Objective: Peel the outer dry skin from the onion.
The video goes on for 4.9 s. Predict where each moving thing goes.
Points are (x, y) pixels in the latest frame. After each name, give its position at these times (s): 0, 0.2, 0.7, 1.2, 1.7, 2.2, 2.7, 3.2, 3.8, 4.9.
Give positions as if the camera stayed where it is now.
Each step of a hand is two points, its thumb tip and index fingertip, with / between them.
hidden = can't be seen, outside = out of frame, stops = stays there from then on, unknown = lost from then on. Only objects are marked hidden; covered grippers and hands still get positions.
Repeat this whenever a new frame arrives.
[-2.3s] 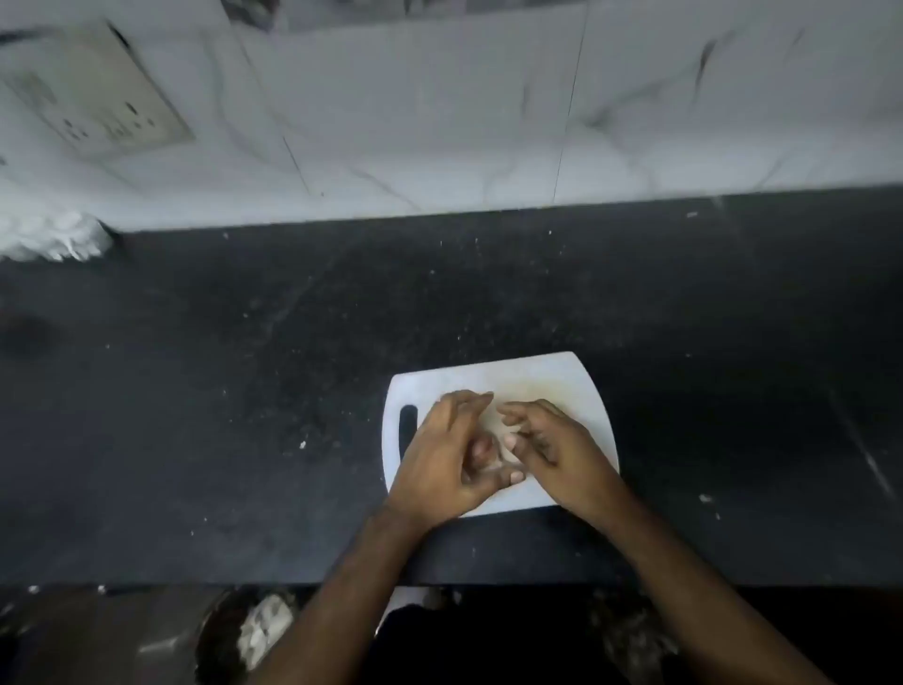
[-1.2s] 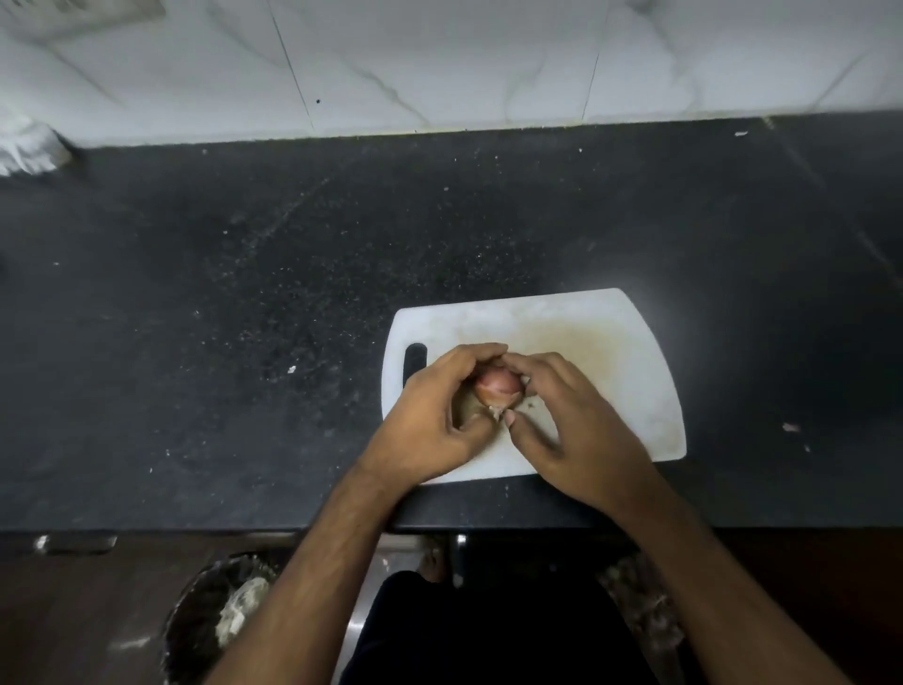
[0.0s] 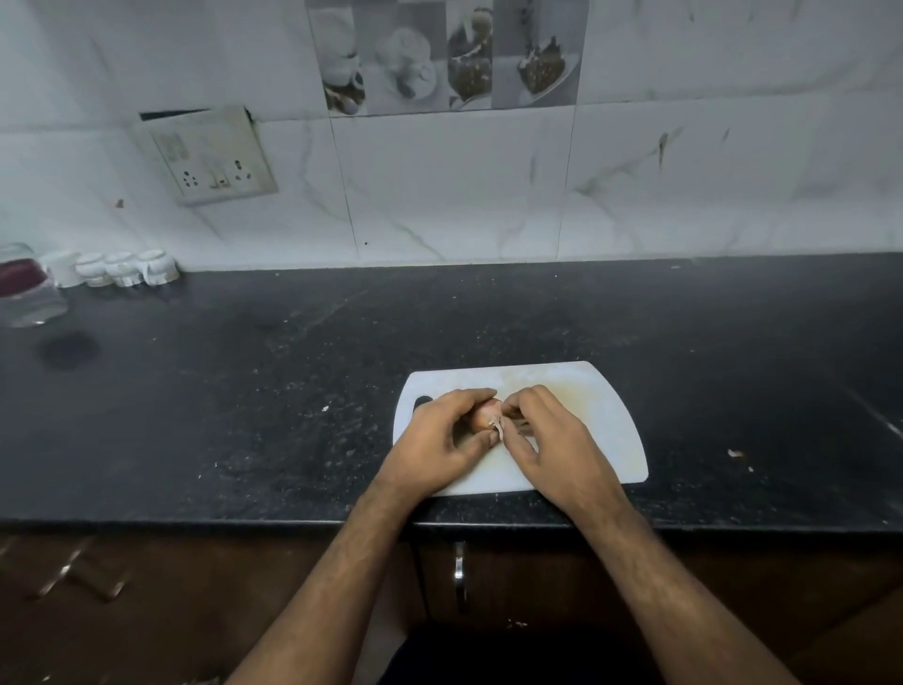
left hand: (493, 432)/(489, 389) (493, 429)/(488, 389) (493, 434)/(491, 393) (473, 427)/(488, 395) (504, 432)/(492, 400) (496, 433)/(493, 396) (501, 434)/(495, 402) (504, 437)/(496, 406) (507, 438)/(489, 415) (505, 439)/(484, 412)
right hand: (504, 423)/(504, 414) (505, 420)/(508, 415) (504, 426)/(513, 424) (499, 417)/(498, 387) (491, 436)/(496, 402) (500, 427)/(502, 415) (514, 419)/(507, 417) (506, 422)/(503, 407) (514, 423)/(501, 408) (519, 404)/(518, 410)

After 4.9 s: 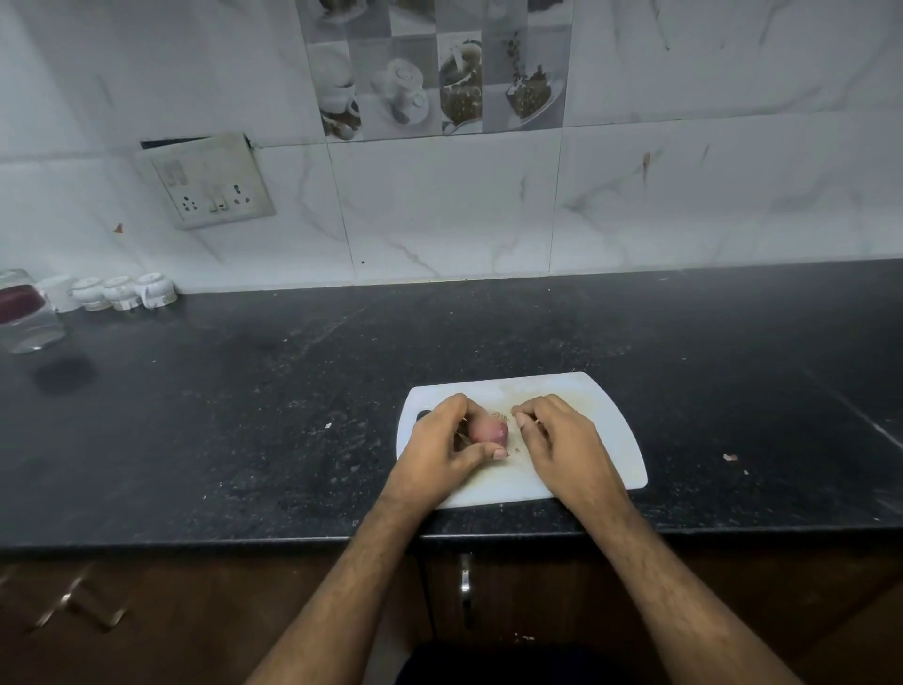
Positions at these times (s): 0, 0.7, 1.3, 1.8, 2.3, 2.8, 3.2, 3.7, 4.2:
left hand: (507, 450)/(486, 424) (506, 461)/(489, 430) (503, 461)/(487, 434) (507, 454)/(489, 430) (506, 452)/(493, 427) (504, 451)/(495, 427) (501, 440)/(497, 420) (488, 424)/(490, 411) (501, 446)/(500, 402)
right hand: (520, 415)/(518, 421) (512, 440)/(499, 423) (508, 445)/(500, 431) (519, 435)/(507, 427) (512, 431)/(506, 428) (513, 439)/(518, 439) (521, 431)/(525, 436) (529, 419)/(520, 421) (501, 435)/(505, 431)

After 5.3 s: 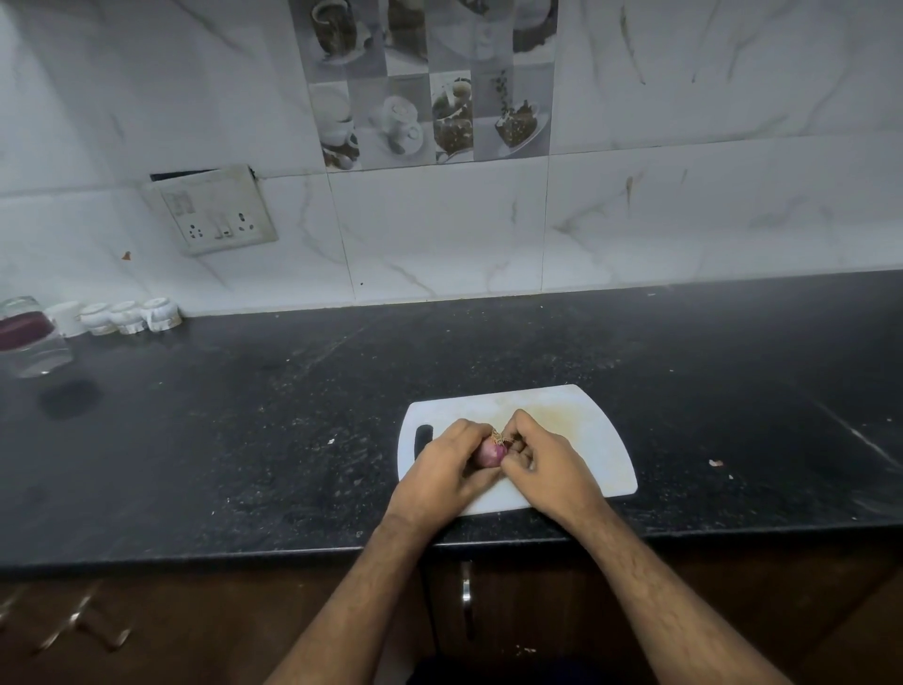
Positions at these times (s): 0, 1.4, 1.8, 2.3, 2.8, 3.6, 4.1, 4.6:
small red onion: (490, 452) (487, 451) (486, 451) (489, 450) (486, 445) (482, 447) (487, 445) (481, 434)
left hand: (501, 464)/(495, 433) (497, 460)/(492, 415) (495, 456)/(491, 419) (497, 463)/(491, 426) (495, 461)/(487, 429) (495, 461)/(484, 435) (499, 458)/(489, 431) (482, 427)/(490, 415)
right hand: (507, 458)/(508, 448) (499, 446)/(503, 447) (500, 449)/(499, 451) (506, 449)/(508, 451) (518, 429)/(510, 442) (500, 449)/(498, 452) (512, 439)/(508, 443) (492, 449)/(480, 415)

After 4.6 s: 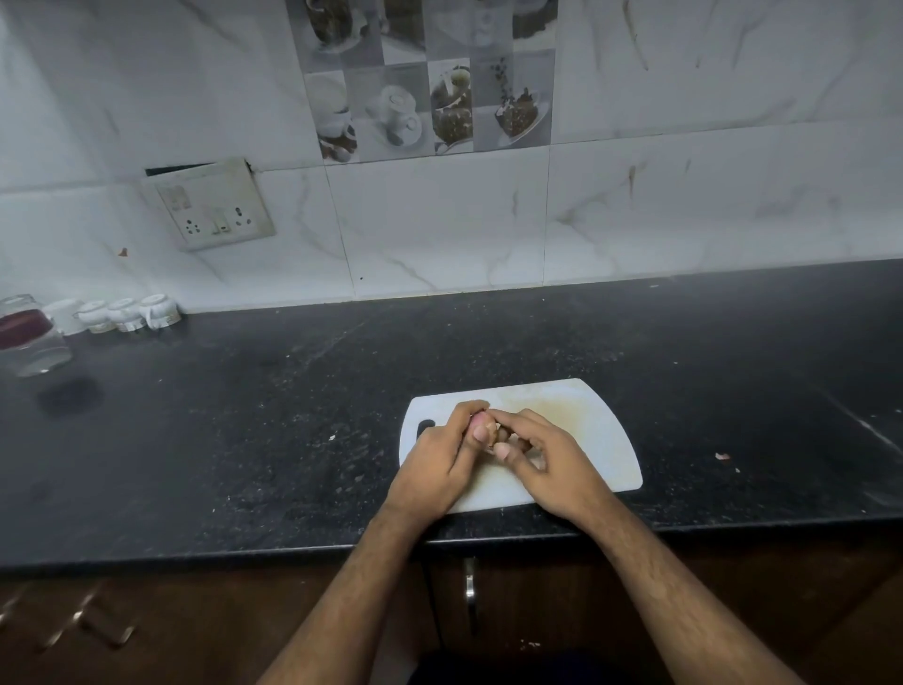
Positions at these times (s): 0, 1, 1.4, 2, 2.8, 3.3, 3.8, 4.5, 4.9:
left hand: (484, 422)/(492, 410) (485, 420)/(481, 428) (494, 429)/(479, 424) (494, 433)/(483, 424) (476, 428)/(480, 412) (480, 432)/(486, 411) (487, 434)/(492, 410) stops
right hand: (495, 445)/(482, 410) (493, 448)/(489, 442) (499, 449)/(491, 447) (509, 444)/(517, 459) (530, 423)/(531, 435) (494, 440)/(490, 424) (501, 443)/(492, 434) (508, 435)/(519, 451) (509, 425)/(522, 444)

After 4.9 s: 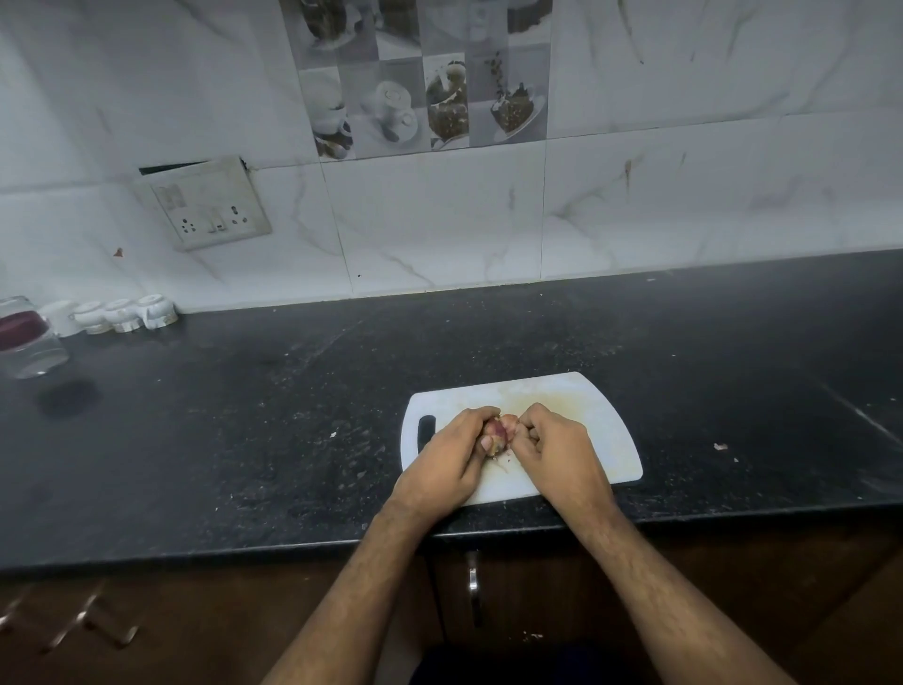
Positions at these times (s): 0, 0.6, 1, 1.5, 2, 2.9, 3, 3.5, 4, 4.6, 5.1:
left hand: (490, 433)/(494, 408) (472, 429)/(486, 395) (480, 429)/(490, 402) (496, 442)/(502, 416) stops
right hand: (510, 419)/(523, 438) (532, 418)/(536, 431) (527, 419)/(520, 410) (501, 432)/(499, 426) (510, 435)/(502, 436) (519, 427)/(512, 429) (514, 426)/(507, 429) (513, 433)/(512, 435) (504, 432)/(508, 438) (514, 424)/(516, 433) (516, 419)/(519, 432)

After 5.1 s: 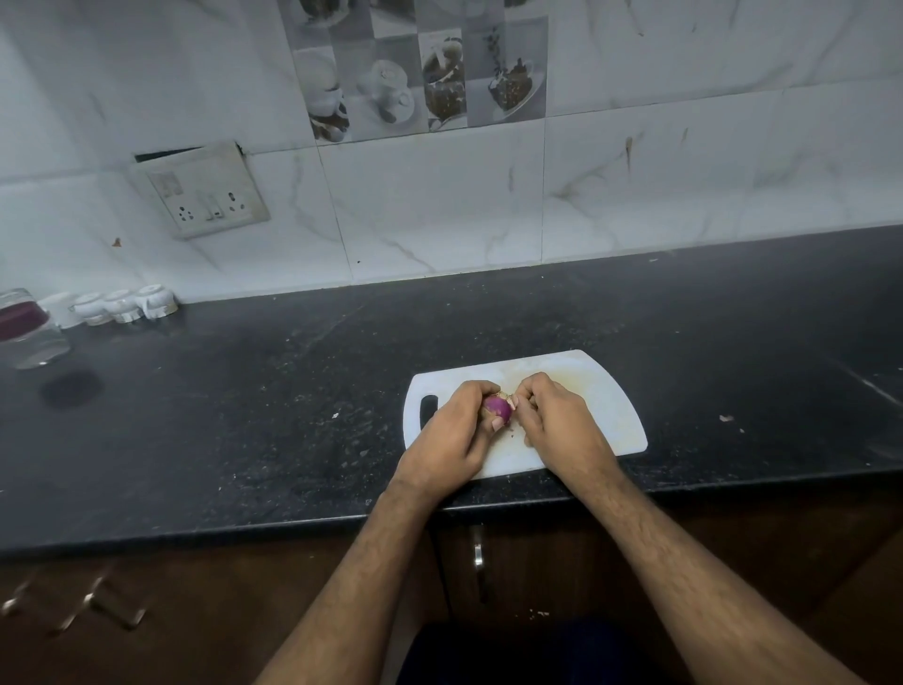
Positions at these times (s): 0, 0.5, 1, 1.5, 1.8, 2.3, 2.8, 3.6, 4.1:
right hand: (518, 394)/(522, 407) (519, 392)/(510, 394) (513, 405)/(500, 401) (514, 413)/(509, 414) (517, 414)/(517, 417) (517, 410)/(513, 413) (523, 403)/(521, 409) (524, 389)/(513, 381) (507, 410)/(496, 397)

